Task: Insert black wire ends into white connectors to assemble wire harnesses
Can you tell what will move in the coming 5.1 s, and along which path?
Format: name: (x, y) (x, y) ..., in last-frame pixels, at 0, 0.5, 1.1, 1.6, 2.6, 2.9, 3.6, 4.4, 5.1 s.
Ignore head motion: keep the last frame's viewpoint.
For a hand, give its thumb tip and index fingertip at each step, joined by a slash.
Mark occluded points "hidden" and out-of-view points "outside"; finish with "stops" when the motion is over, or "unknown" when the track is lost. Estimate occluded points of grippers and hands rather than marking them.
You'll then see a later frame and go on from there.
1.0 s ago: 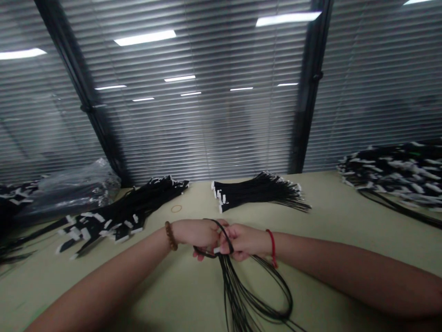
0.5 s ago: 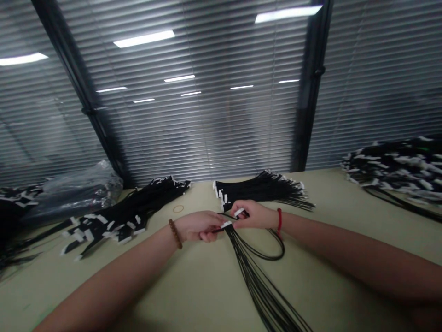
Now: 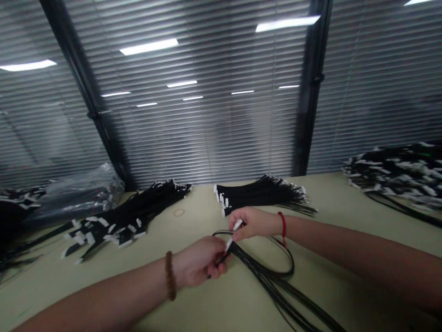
black wire harness with white connectors: (247, 260) (258, 280) (258, 282) (258, 284) (257, 286) (258, 285) (255, 288) (252, 277) (252, 280)
left hand: (233, 247)/(230, 251) (241, 257)/(243, 265) (239, 260)/(242, 271) (242, 258)/(239, 274) (243, 265)/(239, 266) (245, 268)/(237, 283) (242, 269)/(240, 251) (233, 258)/(230, 242) (234, 261)/(233, 241)
right hand: (230, 239)/(232, 234) (233, 249)/(239, 255) (230, 247)/(235, 258) (230, 246)/(235, 255) (244, 261)/(241, 261) (244, 259)/(245, 261) (238, 268)/(232, 264) (251, 263)/(270, 275) (256, 267)/(258, 277)

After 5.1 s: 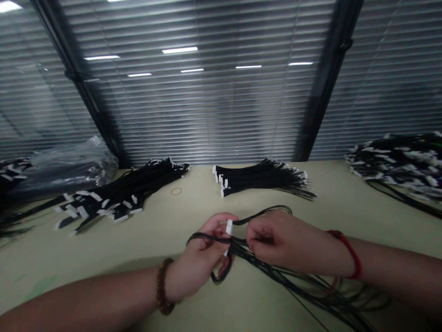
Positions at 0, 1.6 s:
black wire harness with white connectors: (254, 259) (250, 244)
left hand: (235, 240)/(234, 221) (229, 233)/(229, 218)

